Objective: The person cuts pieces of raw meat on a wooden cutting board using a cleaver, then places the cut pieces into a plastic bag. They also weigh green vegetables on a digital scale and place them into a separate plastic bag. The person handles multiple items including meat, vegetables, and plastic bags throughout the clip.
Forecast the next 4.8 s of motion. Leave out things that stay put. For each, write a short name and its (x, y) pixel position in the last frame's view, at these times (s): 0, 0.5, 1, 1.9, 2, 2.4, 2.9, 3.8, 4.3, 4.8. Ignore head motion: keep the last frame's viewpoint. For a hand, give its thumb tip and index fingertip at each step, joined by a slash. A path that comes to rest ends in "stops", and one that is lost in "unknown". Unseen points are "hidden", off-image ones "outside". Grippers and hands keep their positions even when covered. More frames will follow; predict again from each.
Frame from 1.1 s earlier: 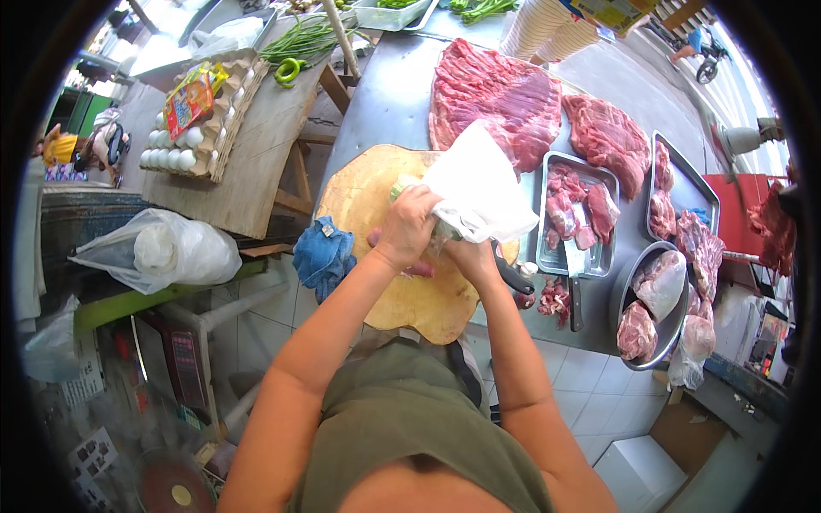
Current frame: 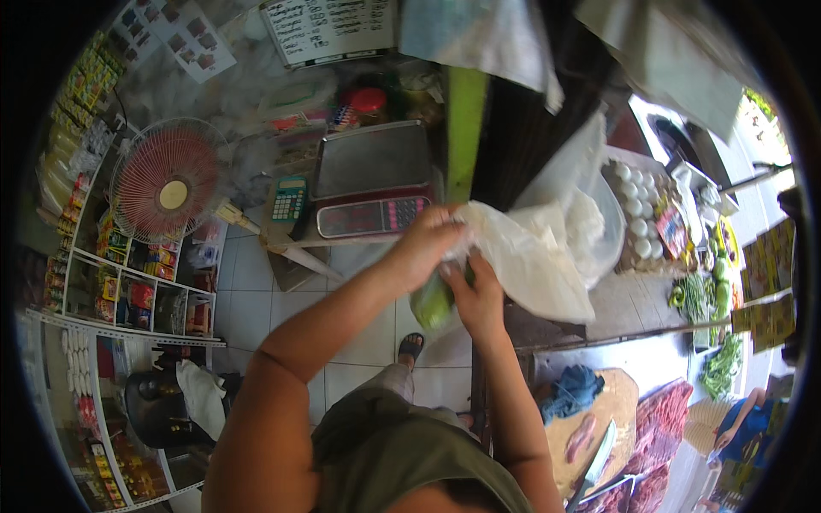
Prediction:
white plastic bag: (529, 263) (417, 121) (303, 208) (315, 342) (291, 327) (376, 315) (354, 323) (376, 232) (375, 217) (526, 355)
clear bag of green vegetables: (434, 300) (373, 156) (382, 170) (382, 170) (382, 170) (382, 170) (377, 169) (374, 165) (383, 174) (575, 329)
left hand: (468, 230)/(486, 225) (388, 147)/(393, 139) (270, 235)/(287, 238) (301, 336)/(301, 334) (317, 320)/(319, 314) (338, 299)/(347, 289) (335, 331)/(345, 324) (349, 165)/(354, 174) (371, 164)/(353, 151) (536, 322)/(563, 264)
right hand: (443, 271)/(459, 249) (389, 161)/(389, 158) (443, 177)/(450, 164) (418, 232)/(441, 212) (393, 273)/(400, 253) (399, 306)/(404, 298) (362, 201)/(379, 157) (364, 178)/(377, 159) (399, 178)/(387, 167) (591, 384)/(589, 327)

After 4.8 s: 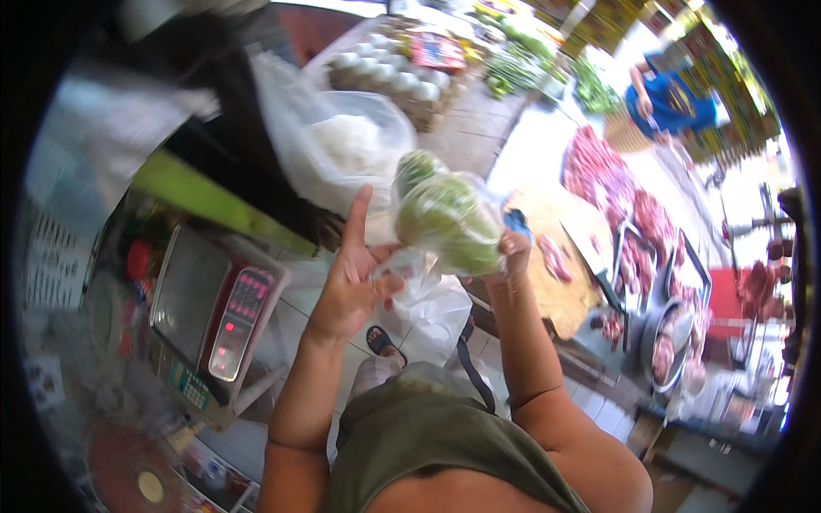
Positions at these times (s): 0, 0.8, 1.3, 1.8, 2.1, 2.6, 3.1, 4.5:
white plastic bag: (430, 305) (628, 198) (582, 222) (547, 216) (566, 215) (559, 213) (544, 216) (558, 232)
clear bag of green vegetables: (446, 218) (618, 242) (587, 258) (559, 232) (576, 235) (587, 243) (573, 246) (550, 227)
white garlic bulb: hidden (607, 298) (607, 298) (607, 298) (607, 298) (607, 298) (607, 298) (471, 291)
left hand: (402, 280)/(370, 199) (584, 253)/(591, 213) (574, 282)/(586, 265) (534, 241)/(527, 226) (569, 235)/(568, 229) (560, 244)/(569, 243) (551, 245)/(561, 237) (394, 365)/(388, 346)
right hand: (510, 246)/(454, 206) (636, 271)/(608, 239) (590, 247)/(578, 238) (537, 261)/(547, 239) (533, 269)/(538, 252) (550, 276)/(547, 278) (548, 291)/(546, 292) (469, 302)/(468, 279)

